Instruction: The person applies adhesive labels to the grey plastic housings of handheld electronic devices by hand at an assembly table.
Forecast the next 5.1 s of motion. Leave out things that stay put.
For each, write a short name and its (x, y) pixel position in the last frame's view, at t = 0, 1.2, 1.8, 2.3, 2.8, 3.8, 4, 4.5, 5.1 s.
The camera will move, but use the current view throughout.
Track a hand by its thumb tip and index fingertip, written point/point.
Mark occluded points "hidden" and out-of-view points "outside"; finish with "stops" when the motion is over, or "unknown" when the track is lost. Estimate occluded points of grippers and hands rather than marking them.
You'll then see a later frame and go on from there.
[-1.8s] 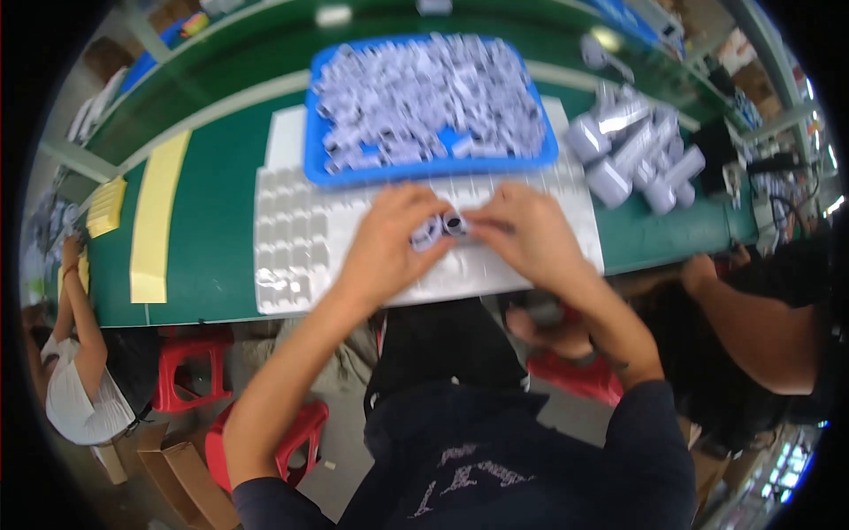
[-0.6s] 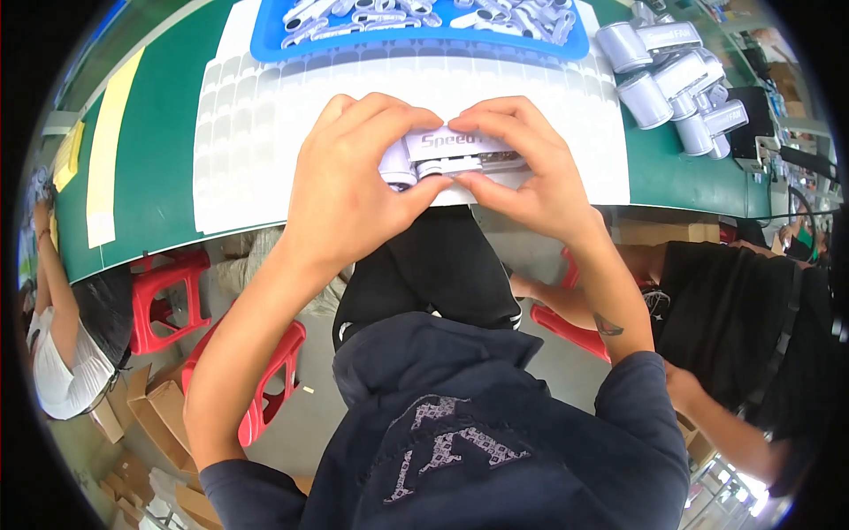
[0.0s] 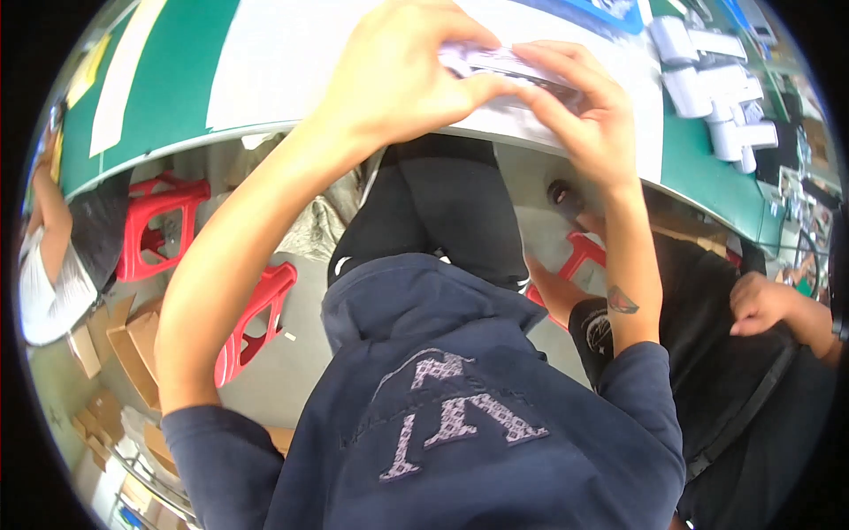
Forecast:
lavender handheld fan: (501, 73) (622, 47) (628, 83) hidden hidden hidden hidden hidden hidden
lavender handheld fan: outside outside outside outside outside outside outside outside (625, 41)
small lavender button panel: hidden hidden hidden (685, 198) (726, 171) hidden hidden hidden hidden
left hand: (495, 76)/(483, 39) (177, 39)/(172, 30) unknown
right hand: (523, 93)/(517, 54) (644, 187)/(682, 155) (674, 199)/(724, 165) (741, 265)/(692, 159) (737, 182)/(720, 143) unknown

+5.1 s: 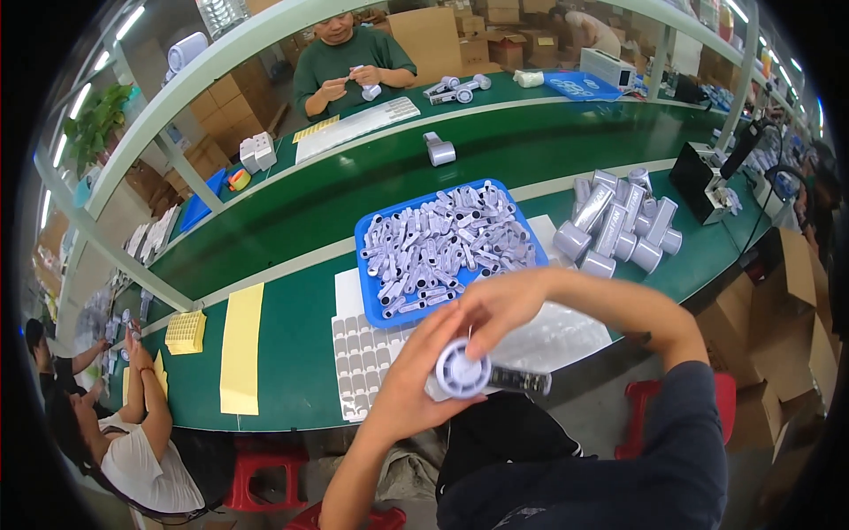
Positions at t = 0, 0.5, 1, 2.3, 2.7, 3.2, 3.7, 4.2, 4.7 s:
lavender handheld fan: (484, 372) (455, 349) (448, 354) (457, 351) (451, 347) (472, 367) (468, 368) (465, 370) (482, 371)
small lavender button panel: hidden hidden (468, 313) (470, 342) (457, 339) (479, 371) (475, 372) (471, 370) (497, 358)
left hand: (472, 394)/(450, 317) (460, 364)/(420, 335) (475, 365)/(440, 320) (463, 358)/(456, 337) (457, 358)/(455, 333) (468, 378)/(466, 357) (470, 376)/(465, 351) (464, 378)/(463, 352) (487, 373)/(476, 343)
right hand: (466, 352)/(436, 342) (481, 247)/(471, 241) (473, 324)/(463, 303) (486, 344)/(474, 335) (481, 342)/(466, 332) (496, 374)/(480, 348) (489, 369)/(475, 345) (484, 369)/(474, 345) (527, 353)/(521, 292)

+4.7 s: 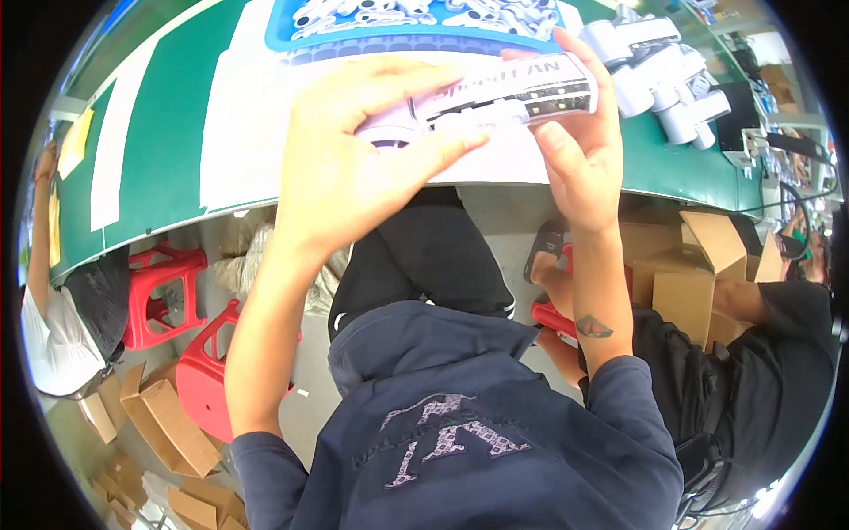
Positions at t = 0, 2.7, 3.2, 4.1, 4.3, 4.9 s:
lavender handheld fan: (478, 99) (779, 178) outside outside stops
lavender handheld fan: (626, 37) (626, 37) (626, 37) (626, 37) (622, 39) (503, 65)
small lavender button panel: (480, 118) (730, 205) hidden hidden hidden hidden
left hand: (454, 138)/(451, 78) (176, 108)/(171, 102) (190, 120)/(179, 112) (182, 126)/(175, 121) (187, 115)/(178, 113) (454, 137)/(440, 19)
right hand: (539, 129)/(555, 37) (735, 208)/(698, 173) outside outside (638, 67)/(630, 35) (531, 43)/(535, 76)

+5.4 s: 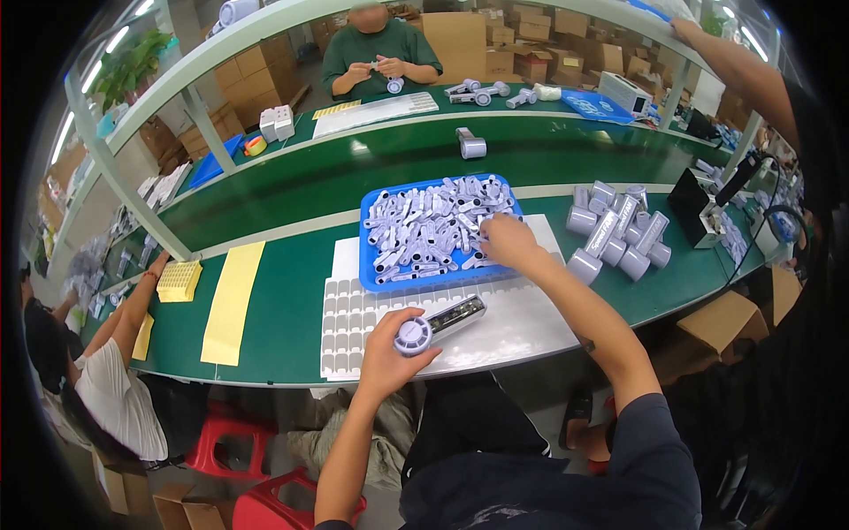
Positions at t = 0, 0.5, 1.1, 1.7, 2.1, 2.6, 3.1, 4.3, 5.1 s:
lavender handheld fan: (435, 326) (458, 313) (455, 312) (459, 304) (461, 310) (462, 306) (462, 311) (466, 309) (471, 311)
small lavender button panel: hidden hidden (480, 240) (471, 299) (469, 308) (466, 300) (472, 300) (487, 304) (480, 306)
left hand: (436, 349)/(421, 313) (454, 338)/(445, 296) (441, 317)/(427, 285) (465, 316)/(458, 288) (459, 327)/(454, 298) (460, 329)/(473, 285) (465, 327)/(479, 289) (474, 323)/(472, 297) (466, 323)/(470, 303)
right hand: (485, 245)/(487, 236) (491, 235)/(488, 233) (486, 247)/(484, 240) (485, 306)/(474, 290) (482, 313)/(475, 303) (473, 314)/(464, 298) (479, 311)/(469, 296) (497, 312)/(491, 299) (495, 308)/(490, 298)

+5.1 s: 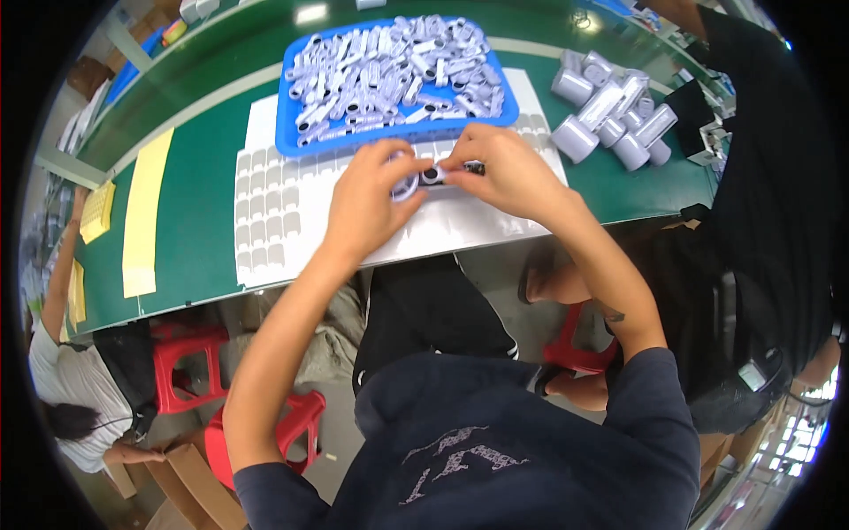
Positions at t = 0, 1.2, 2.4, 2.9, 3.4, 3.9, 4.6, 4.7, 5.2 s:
lavender handheld fan: (428, 179) (429, 207) (479, 179) outside outside outside stops
lavender handheld fan: (588, 123) (588, 123) (588, 123) (588, 123) (588, 123) (599, 118) (441, 176) (446, 181) (455, 187)
small lavender button panel: (439, 172) (436, 214) (493, 179) outside hidden hidden hidden hidden hidden
left hand: (420, 194)/(427, 167) (420, 219)/(426, 186) (493, 200)/(492, 149) outside outside (587, 159)/(579, 105) (409, 213)/(437, 156) (417, 211)/(440, 159) (440, 180)/(452, 171)
right hand: (460, 176)/(454, 163) (450, 223)/(443, 186) (497, 195)/(500, 155) (469, 236)/(466, 179) (470, 245)/(458, 198) (464, 232)/(464, 224) (490, 90)/(495, 81) (483, 91)/(490, 86) (483, 99)/(487, 90)

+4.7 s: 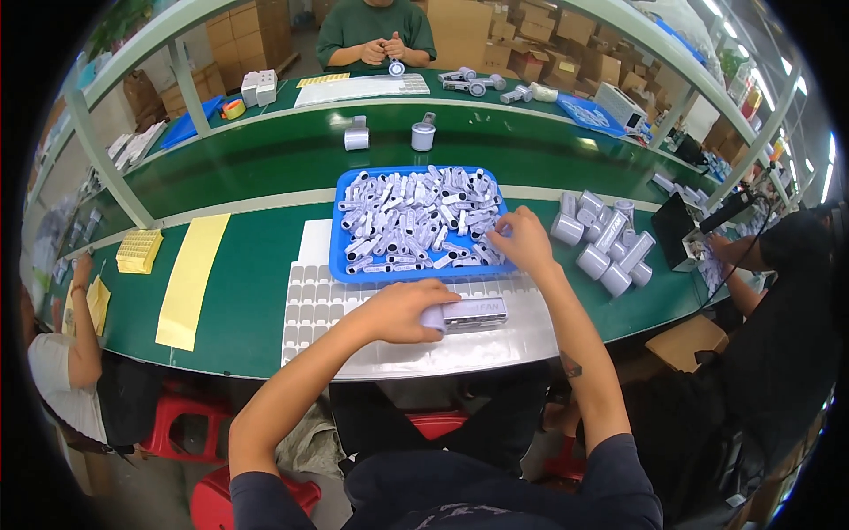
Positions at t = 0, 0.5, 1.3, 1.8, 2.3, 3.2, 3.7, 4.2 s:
lavender handheld fan: (460, 314) (468, 319) (482, 311) (493, 305) (472, 313) (470, 306) (476, 329) (478, 334)
small lavender button panel: hidden (492, 236) (515, 298) (536, 329) (483, 309) (478, 303) (475, 340) (477, 340)
left hand: (436, 337)/(457, 296) (456, 314)/(466, 306) (507, 315)/(514, 281) (496, 347)/(497, 308) (464, 333)/(470, 303) (462, 318)/(472, 296) (470, 345)/(473, 322) (469, 348)/(474, 323)
right hand: (493, 236)/(499, 231) (493, 242)/(496, 234) (522, 312)/(534, 282) (523, 341)/(531, 314) (495, 316)/(488, 298) (494, 304)/(491, 300) (483, 349)/(479, 315) (484, 348)/(481, 320)

